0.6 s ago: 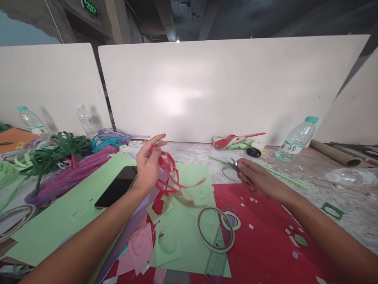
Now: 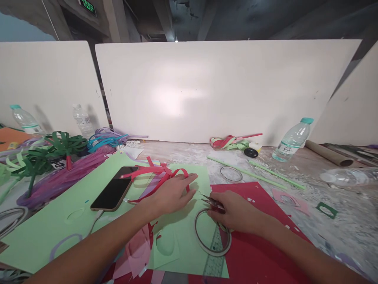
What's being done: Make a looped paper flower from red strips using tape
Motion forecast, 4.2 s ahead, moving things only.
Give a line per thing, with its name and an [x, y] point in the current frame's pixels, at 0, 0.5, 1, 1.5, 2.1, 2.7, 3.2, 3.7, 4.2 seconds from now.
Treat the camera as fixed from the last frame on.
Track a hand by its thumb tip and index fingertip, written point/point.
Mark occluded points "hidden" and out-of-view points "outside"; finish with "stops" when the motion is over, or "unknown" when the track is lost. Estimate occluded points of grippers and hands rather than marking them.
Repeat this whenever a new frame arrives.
red paper strip flower: [158, 174] [146, 168] [140, 167] [139, 166] [139, 168] [144, 171] [147, 175] [143, 173] [136, 173]
thread snips: [214, 204] [256, 165] [246, 172] [242, 180] [280, 160] [263, 147] [238, 191] [212, 171] [242, 152]
large white tape roll: [213, 233] [250, 167] [239, 186] [238, 200] [238, 204] stops
light green paper sheet: [190, 197] [190, 197] [190, 197] [190, 197] [188, 190] [180, 164] [183, 175] [197, 179] [216, 167]
left hand: [195, 191]/[198, 176] [166, 186]/[176, 172] [160, 172]/[167, 165] [165, 168]/[166, 158] [174, 172]/[173, 163] [161, 143]/[160, 142] [165, 152]/[164, 150] [176, 155]/[172, 157] [180, 162]/[180, 157]
right hand: [211, 212]/[216, 214] [240, 167]/[247, 174] [237, 174]/[243, 180] [233, 185]/[239, 190] [280, 148]/[263, 158] [252, 152]/[253, 157] [224, 192]/[224, 192] [204, 178]/[210, 172] [231, 157]/[237, 162]

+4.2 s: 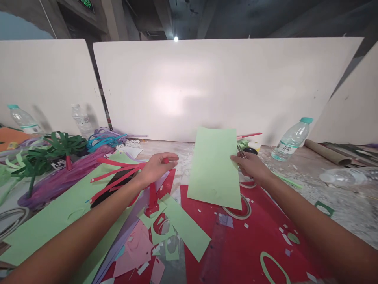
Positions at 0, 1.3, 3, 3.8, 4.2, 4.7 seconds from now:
red paper strip flower: [136, 174] [150, 177] [146, 178] [148, 178] [149, 179] [151, 180]
thread snips: [241, 152] [272, 243] [264, 231] [203, 204] [227, 185] [250, 172]
light green paper sheet: [215, 167] [197, 204] stops
left hand: [179, 162]/[179, 158] [186, 202]/[192, 191] [188, 217]/[192, 196] [193, 205]/[196, 188] [194, 212]/[196, 187] [199, 217]/[196, 188]
right hand: [230, 158]/[237, 162] [260, 246]/[273, 263] [261, 236]/[259, 242] [209, 208]/[211, 212] [221, 192]/[229, 196] [241, 176]/[246, 181]

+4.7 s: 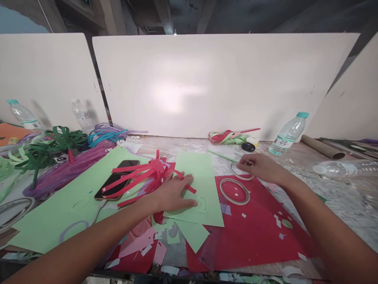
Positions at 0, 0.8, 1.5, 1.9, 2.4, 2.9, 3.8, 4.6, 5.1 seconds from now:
thread snips: [247, 163] [208, 178] [227, 179] [214, 188] [213, 192] [219, 175] [219, 187] [211, 195] [209, 191]
large white tape roll: [234, 191] [235, 190] [235, 188] [199, 176] [194, 179] [203, 183] [201, 191] [198, 201] [197, 200]
small thin tape ring: [242, 170] [204, 171] stops
left hand: [198, 205]/[195, 180] [194, 174]/[184, 165] [185, 168]/[192, 165] [200, 178]/[205, 179] [189, 165]/[191, 169] [206, 205]/[203, 199] [195, 188]/[202, 189] [192, 196]/[201, 198] [192, 185]/[196, 187]
right hand: [238, 168]/[243, 173] [207, 180]/[208, 185] [225, 188]/[236, 190] [202, 190]/[208, 194] [201, 196]/[211, 201] [207, 175]/[210, 191] [206, 193]/[210, 198] [200, 208]/[205, 211] [198, 203]/[205, 206]

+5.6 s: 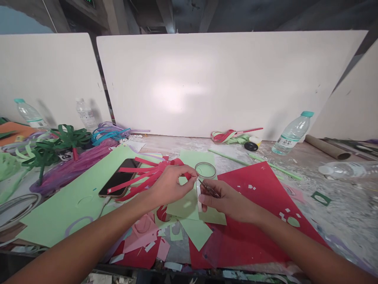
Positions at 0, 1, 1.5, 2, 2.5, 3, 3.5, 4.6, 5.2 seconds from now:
thread snips: [209, 189] [216, 177] [211, 184] stops
large white tape roll: [199, 197] [197, 201] [197, 202] [198, 203] [199, 204] [204, 203] [203, 204] [204, 205] [203, 211]
left hand: [194, 178]/[198, 179] [196, 179]/[198, 181] [197, 179]/[198, 183] [198, 180]/[200, 184] [198, 181]/[200, 184] [198, 181]/[201, 184] [199, 181]/[202, 186] [199, 183]/[203, 186] [199, 180]/[201, 184]
right hand: [199, 196]/[206, 201] [215, 175]/[212, 185] [209, 186]/[213, 191] [209, 186]/[215, 192] [209, 186]/[213, 192] stops

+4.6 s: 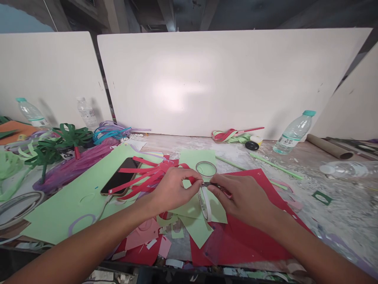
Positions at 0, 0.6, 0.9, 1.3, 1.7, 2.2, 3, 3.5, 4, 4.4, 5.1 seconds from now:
thread snips: [215, 186] [214, 184] [218, 184] [214, 197] stops
large white tape roll: [205, 204] [204, 209] [185, 212] stops
left hand: [200, 182]/[204, 185] [200, 179]/[202, 183] [201, 174]/[201, 180] [207, 183]/[205, 189] [209, 188]/[206, 195] [194, 173]/[209, 167] [202, 177]/[197, 151] [204, 179]/[204, 186] [199, 179]/[202, 183] [200, 180]/[203, 185] [199, 183]/[202, 185]
right hand: [211, 187]/[215, 191] [210, 186]/[215, 188] [215, 186]/[221, 191] [214, 183]/[209, 180] [213, 189]/[207, 194] [207, 186]/[207, 188] [205, 176]/[213, 182] [207, 179]/[212, 183] [205, 179]/[205, 184] [203, 180]/[204, 185] [202, 180]/[204, 183]

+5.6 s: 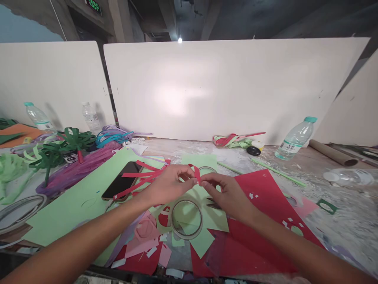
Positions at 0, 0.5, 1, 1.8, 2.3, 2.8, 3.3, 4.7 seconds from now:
red paper strip flower: [162, 172] [166, 175] [180, 172] [194, 165] [200, 163] [194, 151] [202, 161] [192, 164]
left hand: [197, 180]/[195, 185] [159, 199]/[154, 208] [176, 168]/[187, 160] [184, 151]/[195, 139] [199, 159]/[196, 158] [192, 153]/[189, 154] [194, 158]/[195, 151] [192, 164]/[201, 163]
right hand: [203, 181]/[198, 183] [174, 179]/[176, 179] [186, 163]/[191, 164] [205, 149]/[209, 157] [200, 142]/[203, 148] [192, 135]/[197, 141] [212, 155]/[214, 144] [190, 150]/[196, 158]

